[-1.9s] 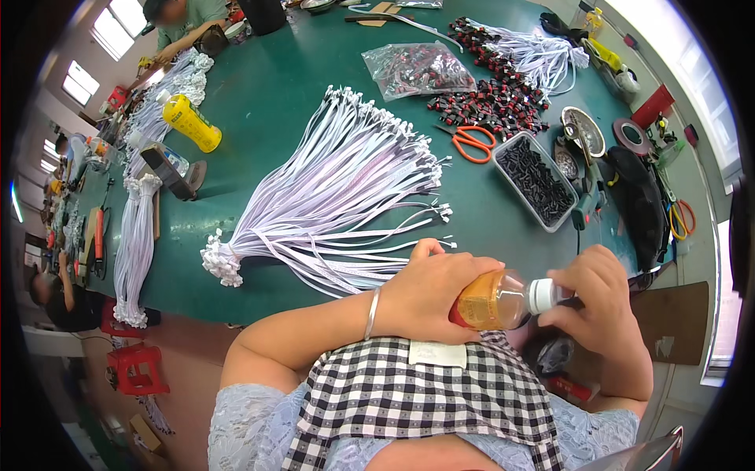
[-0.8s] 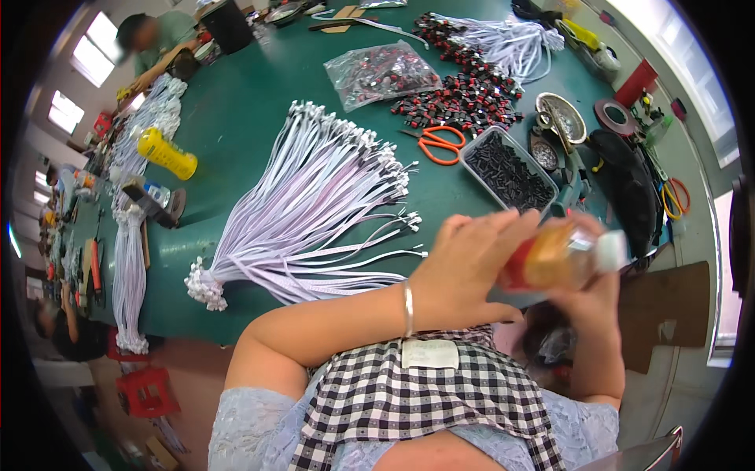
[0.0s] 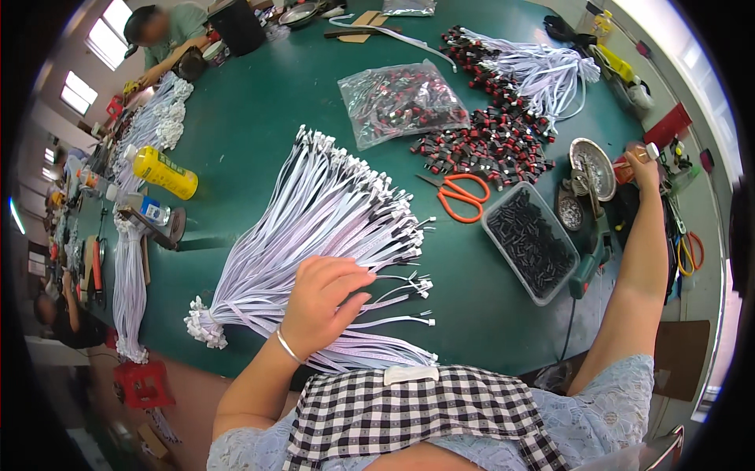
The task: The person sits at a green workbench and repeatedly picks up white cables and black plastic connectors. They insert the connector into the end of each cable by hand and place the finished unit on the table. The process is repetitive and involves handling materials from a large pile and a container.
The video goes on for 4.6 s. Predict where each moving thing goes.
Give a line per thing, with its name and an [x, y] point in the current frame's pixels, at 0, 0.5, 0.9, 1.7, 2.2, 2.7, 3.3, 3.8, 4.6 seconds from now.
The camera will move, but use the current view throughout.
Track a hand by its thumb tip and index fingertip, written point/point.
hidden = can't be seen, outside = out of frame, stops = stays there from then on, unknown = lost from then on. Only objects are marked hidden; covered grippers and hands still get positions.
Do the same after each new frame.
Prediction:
amber drink bottle with white cap: [632, 164] [633, 237] stops
white flat cable with plug: hidden hidden hidden hidden hidden [326, 330] [320, 367] stops
left hand: [362, 299]/[369, 279] [350, 334]/[355, 320] [356, 308]/[353, 292] [352, 253]/[356, 250] [361, 271]/[370, 261] [398, 311]/[408, 306] [420, 381]/[418, 377] stops
right hand: [626, 153]/[635, 150] [649, 227]/[635, 226] [472, 327]/[472, 320] [547, 245]/[545, 232] [525, 248]/[518, 230] [513, 265]/[522, 257] [497, 377]/[492, 367] [440, 387]/[441, 381] [443, 373]/[440, 367]

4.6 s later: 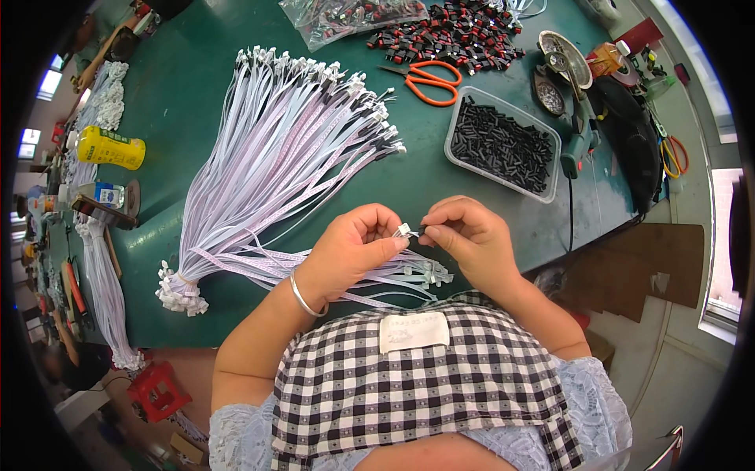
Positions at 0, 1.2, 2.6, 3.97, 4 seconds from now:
white flat cable with plug: [297, 254] [300, 255] [287, 204] [307, 212] [307, 212]
small black plastic sleeve: [422, 231] [418, 233] [384, 155] [396, 178] [396, 178]
left hand: [403, 244]/[400, 233] [410, 243]/[407, 231] [377, 163]/[379, 154] [414, 234]/[410, 232] [415, 235]/[410, 232]
right hand: [431, 229]/[426, 222] [423, 236]/[422, 230] [490, 146]/[487, 132] [458, 227]/[452, 216] [454, 224]/[448, 213]

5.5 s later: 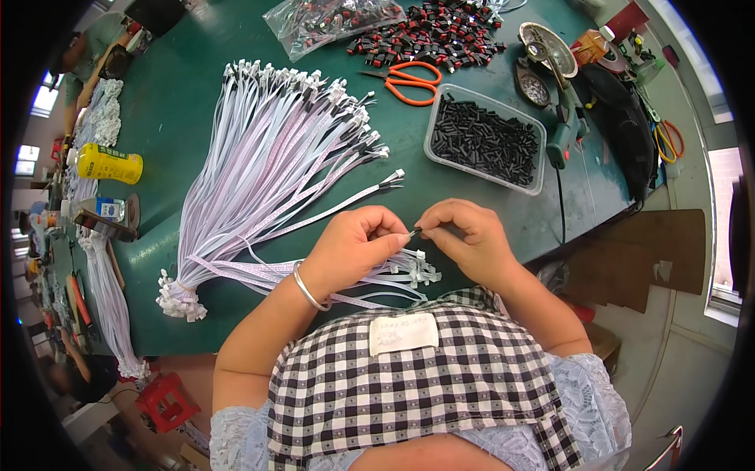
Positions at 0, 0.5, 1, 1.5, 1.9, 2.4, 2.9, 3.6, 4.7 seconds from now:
white flat cable with plug: [296, 263] [298, 262] [293, 261] [289, 224] [295, 221] stops
left hand: [402, 242]/[400, 240] [403, 241]/[401, 238] [381, 244]/[389, 218] [364, 174]/[366, 169] [381, 236]/[383, 226] [394, 235]/[403, 222] [406, 235]/[405, 233] stops
right hand: [428, 233]/[426, 225] [434, 237]/[430, 227] [420, 236]/[415, 226] [441, 164]/[437, 151] [494, 149]/[491, 137] [494, 128]/[492, 125] [490, 136]/[477, 119] [436, 208]/[433, 200] [433, 224]/[430, 213]

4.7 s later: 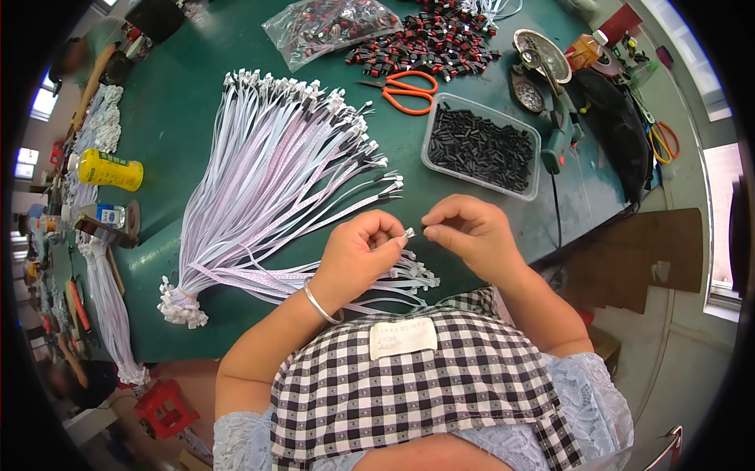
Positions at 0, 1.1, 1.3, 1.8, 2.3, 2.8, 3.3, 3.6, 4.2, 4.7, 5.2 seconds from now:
white flat cable with plug: [300, 268] [300, 268] [300, 268] [302, 267] [297, 268] [296, 267] [290, 217] [299, 216] hidden hidden hidden
left hand: [399, 243]/[399, 238] [402, 239]/[403, 234] [403, 240]/[403, 234] [403, 244]/[406, 234] [394, 251]/[396, 214] [395, 239]/[392, 211] [371, 165]/[374, 160] [388, 231]/[393, 219] [387, 231]/[386, 227] [396, 234]/[394, 231] [392, 232]/[391, 232]
right hand: [430, 231]/[427, 221] [425, 234]/[421, 226] [425, 232]/[422, 223] [425, 234]/[421, 227] [424, 233]/[419, 225] [408, 239]/[409, 228] [486, 158]/[482, 144] [484, 155]/[483, 146] [459, 185]/[437, 174] [426, 218]/[421, 203] [416, 220]/[410, 217]

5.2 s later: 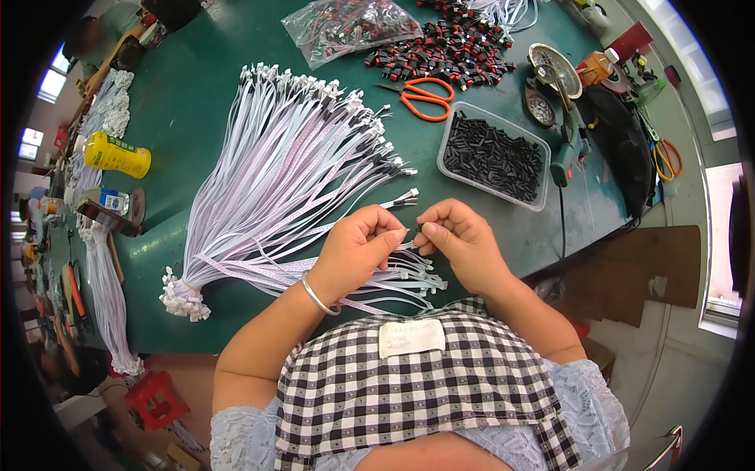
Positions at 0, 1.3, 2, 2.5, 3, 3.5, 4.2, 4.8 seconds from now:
white flat cable with plug: [303, 261] [298, 266] [299, 262] [299, 261] [301, 244] [306, 240] stops
small black plastic sleeve: [420, 226] [413, 249] [404, 239] [411, 233] hidden hidden hidden hidden
left hand: [400, 234]/[399, 234] [394, 262]/[406, 234] [396, 245]/[397, 202] [392, 241]/[395, 206] [386, 211]/[389, 202] [402, 249]/[410, 242] [409, 243]/[408, 238] [411, 243]/[409, 240]
right hand: [425, 224]/[419, 221] [422, 251]/[400, 220] [411, 243]/[387, 212] [415, 244]/[417, 228] [448, 201]/[448, 180] [494, 164]/[496, 158] [451, 316]/[445, 311] [433, 233]/[432, 226]

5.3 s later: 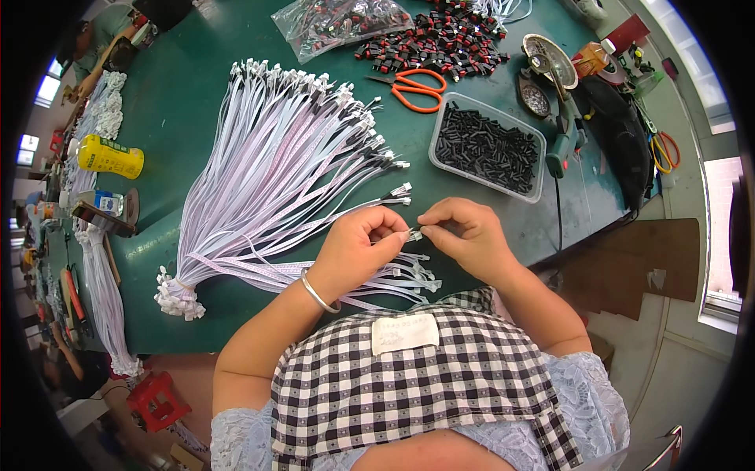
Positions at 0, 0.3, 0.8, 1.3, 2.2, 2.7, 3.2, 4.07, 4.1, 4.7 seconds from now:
white flat cable with plug: [301, 265] [301, 265] [300, 264] [300, 263] [295, 235] stops
pair of white flat cables with plugs: hidden hidden hidden hidden hidden [294, 271] [296, 276] [297, 252] stops
left hand: [403, 238]/[402, 235] [404, 237]/[402, 234] [403, 235]/[401, 232] [404, 239]/[403, 230] [379, 199]/[381, 179] [365, 284]/[365, 270] [373, 262]/[375, 251] [395, 223]/[400, 223] [394, 222]/[400, 223] [399, 236]/[401, 235]
right hand: [426, 231]/[423, 222] [426, 231]/[422, 222] [425, 229]/[423, 219] [425, 229]/[420, 221] [415, 194]/[410, 171] [420, 280]/[417, 270] [427, 281]/[420, 269] [499, 146]/[496, 134] [501, 145]/[498, 133] [506, 149]/[502, 144]

